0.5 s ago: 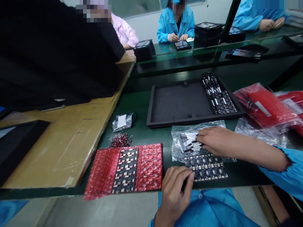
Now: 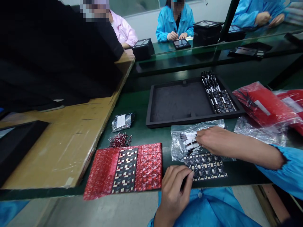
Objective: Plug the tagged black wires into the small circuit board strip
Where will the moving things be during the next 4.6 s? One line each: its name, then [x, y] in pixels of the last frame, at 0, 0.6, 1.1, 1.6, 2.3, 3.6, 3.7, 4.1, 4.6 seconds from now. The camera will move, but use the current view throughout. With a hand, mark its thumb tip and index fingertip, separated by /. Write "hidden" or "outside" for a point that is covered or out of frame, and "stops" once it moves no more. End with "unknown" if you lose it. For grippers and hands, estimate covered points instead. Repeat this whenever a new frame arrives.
bunch of white-tagged black wires: [193, 143] [194, 143] [199, 153] [196, 148] [193, 155] [198, 158] [199, 159] [200, 156] [203, 155]
left hand: [192, 175]/[193, 174] [191, 174]/[193, 173] [195, 163]/[191, 156] [191, 154]/[193, 163] [190, 154]/[192, 160] [194, 157]/[192, 164] [194, 158]/[192, 164] [186, 157]/[193, 165] [191, 158]/[191, 169]
right hand: [205, 143]/[203, 146] [207, 147]/[200, 148] [207, 154]/[202, 157] unknown

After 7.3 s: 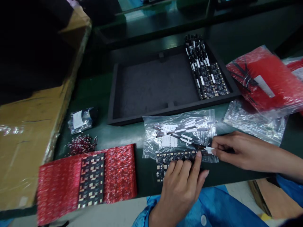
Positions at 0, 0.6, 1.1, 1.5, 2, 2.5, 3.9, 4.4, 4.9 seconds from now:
bunch of white-tagged black wires: [211, 150] [212, 150] [213, 156] [212, 154] [212, 155] [212, 155] hidden [205, 154] [203, 153]
left hand: [206, 173]/[203, 153] [205, 175]/[204, 157] [207, 183]/[204, 165] [207, 180]/[204, 161] [207, 176]/[205, 159] [206, 176]/[204, 157] [204, 174]/[203, 157] [200, 181]/[196, 166] [200, 178]/[195, 160]
right hand: [214, 152]/[219, 158] [215, 153]/[220, 159] [216, 158]/[222, 164] stops

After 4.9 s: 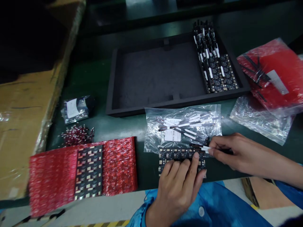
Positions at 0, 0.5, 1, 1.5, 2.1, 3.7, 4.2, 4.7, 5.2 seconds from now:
left hand: [203, 173]/[200, 155] [204, 170]/[200, 153] [204, 169]/[200, 152] [203, 174]/[202, 157] [203, 174]/[200, 156] [201, 169]/[201, 152] [192, 173]/[190, 159] [197, 171]/[193, 153] [196, 173]/[194, 154]

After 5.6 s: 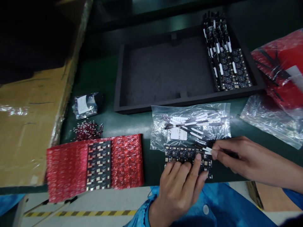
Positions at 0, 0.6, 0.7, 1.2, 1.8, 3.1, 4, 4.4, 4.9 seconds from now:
bunch of white-tagged black wires: [209, 150] [209, 150] [209, 150] [209, 150] [209, 150] [210, 150] [210, 150] [225, 139] [203, 151]
left hand: [204, 175]/[202, 157] [202, 169]/[198, 152] [202, 169]/[198, 151] [203, 175]/[200, 157] [202, 170]/[198, 153] [201, 168]/[199, 152] [204, 170]/[201, 152] [205, 171]/[201, 152] [196, 175]/[193, 160]
right hand: [214, 158]/[223, 164] [212, 158]/[225, 164] [212, 158]/[224, 164] [212, 158]/[225, 163] [212, 158]/[224, 163] [212, 157]/[219, 163] [213, 156]/[222, 164] [230, 149]/[218, 141] [206, 154]/[213, 161]

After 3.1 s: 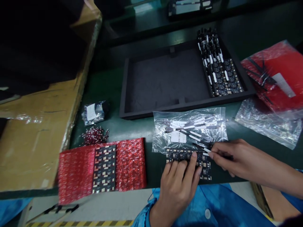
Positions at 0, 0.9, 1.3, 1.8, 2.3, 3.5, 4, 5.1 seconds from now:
bunch of white-tagged black wires: [208, 151] [208, 151] [220, 140] [201, 152] [200, 154] [205, 148] [199, 151] [192, 152]
left hand: [200, 170]/[198, 153] [203, 171]/[199, 154] [204, 173]/[199, 153] [195, 176]/[192, 161] [195, 173]/[191, 156] [196, 168]/[190, 151] [189, 176]/[186, 162] [187, 169]/[181, 152]
right hand: [209, 158]/[217, 164] [211, 157]/[220, 164] [224, 149]/[214, 142] [203, 155]/[211, 162] [203, 160]/[209, 164] [209, 151]/[205, 149] [202, 154]/[208, 161] [193, 153]/[200, 161]

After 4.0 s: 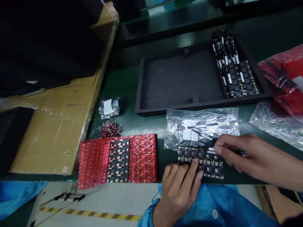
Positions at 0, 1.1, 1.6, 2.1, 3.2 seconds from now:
bunch of white-tagged black wires: [213, 149] [204, 151] [203, 152] [207, 153] [207, 152]
left hand: [200, 174]/[198, 160] [198, 167]/[193, 150] [199, 165]/[194, 149] [200, 164]/[195, 150] [201, 168]/[196, 150]
right hand: [216, 153]/[222, 160] [205, 152]/[211, 161] [203, 153]/[209, 161] [210, 157]/[213, 160] [217, 152]/[217, 154]

